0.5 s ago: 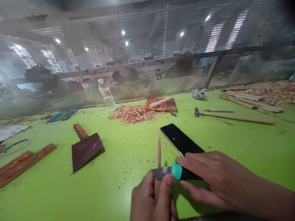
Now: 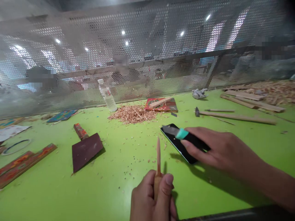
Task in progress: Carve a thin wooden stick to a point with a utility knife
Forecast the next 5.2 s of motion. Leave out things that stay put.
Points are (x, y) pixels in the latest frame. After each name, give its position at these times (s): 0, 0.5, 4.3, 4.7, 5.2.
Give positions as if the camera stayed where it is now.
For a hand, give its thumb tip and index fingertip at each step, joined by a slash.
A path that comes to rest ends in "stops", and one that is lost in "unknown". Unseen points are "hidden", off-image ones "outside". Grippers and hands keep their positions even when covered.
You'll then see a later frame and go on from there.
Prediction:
thin pointed wooden stick: hidden (154, 168) (160, 148) (148, 137) (141, 150)
black and teal utility knife: (189, 138) (180, 134) (185, 125) (181, 132) (177, 139)
right hand: (184, 147)/(182, 140) (172, 140)/(175, 141) (170, 130)/(175, 135) (162, 132)/(168, 136) (162, 146)/(168, 146)

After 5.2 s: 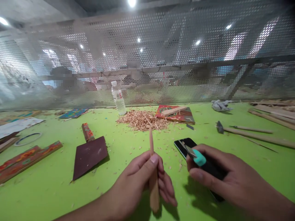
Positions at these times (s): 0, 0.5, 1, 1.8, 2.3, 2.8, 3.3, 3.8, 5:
thin pointed wooden stick: (153, 171) (157, 167) (156, 171) (156, 167) (154, 171) (155, 168) (155, 169) (156, 167) (156, 166)
black and teal utility knife: (204, 163) (187, 168) (184, 172) (189, 155) (182, 170) (195, 145) (182, 168) (194, 146) (185, 162)
left hand: (158, 155)/(164, 172) (177, 172)/(173, 181) (176, 170)/(167, 196) (169, 163)/(170, 189) (173, 164)/(168, 193) (168, 160)/(166, 196) (173, 163)/(166, 192) (170, 160)/(166, 196) (171, 161)/(166, 192)
right hand: (183, 170)/(188, 169) (180, 175)/(176, 170) (179, 180)/(172, 167) (182, 159)/(178, 147) (178, 177)/(171, 163) (188, 153)/(184, 143) (178, 175)/(171, 164) (187, 152)/(182, 142) (180, 167)/(172, 155)

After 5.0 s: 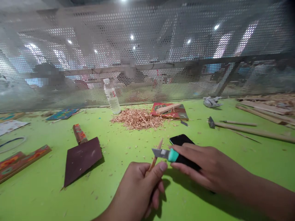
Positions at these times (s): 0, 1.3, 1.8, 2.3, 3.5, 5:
black and teal utility knife: (181, 158) (176, 163) (192, 137) (179, 155) (178, 164) (184, 144)
left hand: (168, 159)/(163, 190) (168, 160)/(162, 188) (167, 160)/(163, 190) (167, 162)/(163, 192) (165, 160)/(161, 173) (162, 161)/(161, 172)
right hand: (176, 164)/(169, 153) (171, 169)/(165, 157) (185, 140)/(180, 132) (176, 153)/(170, 143) (171, 168)/(167, 162) (177, 149)/(172, 140)

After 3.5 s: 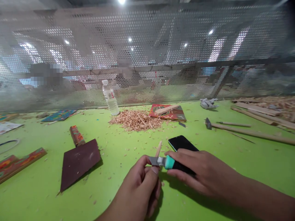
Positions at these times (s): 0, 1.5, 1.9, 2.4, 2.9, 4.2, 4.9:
black and teal utility knife: (177, 165) (183, 146) (177, 156) (177, 156) (178, 155) (176, 160) (186, 154)
left hand: (165, 162)/(161, 175) (162, 163)/(160, 174) (161, 162)/(160, 173) (164, 165)/(161, 171) (164, 167)/(163, 172) (162, 165)/(161, 171) (152, 163)/(158, 168)
right hand: (171, 170)/(167, 164) (176, 151)/(171, 142) (171, 158)/(167, 150) (171, 163)/(166, 151) (172, 161)/(166, 152) (170, 165)/(164, 153) (175, 156)/(171, 154)

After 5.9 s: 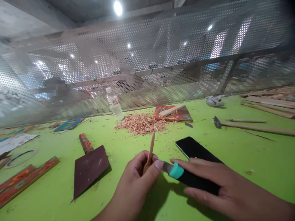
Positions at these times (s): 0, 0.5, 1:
thin pointed wooden stick: (148, 163) (141, 163) (143, 164)
black and teal utility knife: (190, 178) (205, 184) (197, 194)
left hand: (163, 159)/(160, 169) (144, 147)/(150, 157) (145, 149)/(152, 159)
right hand: (181, 190)/(167, 162) (189, 167)/(179, 174) (193, 192)/(184, 196)

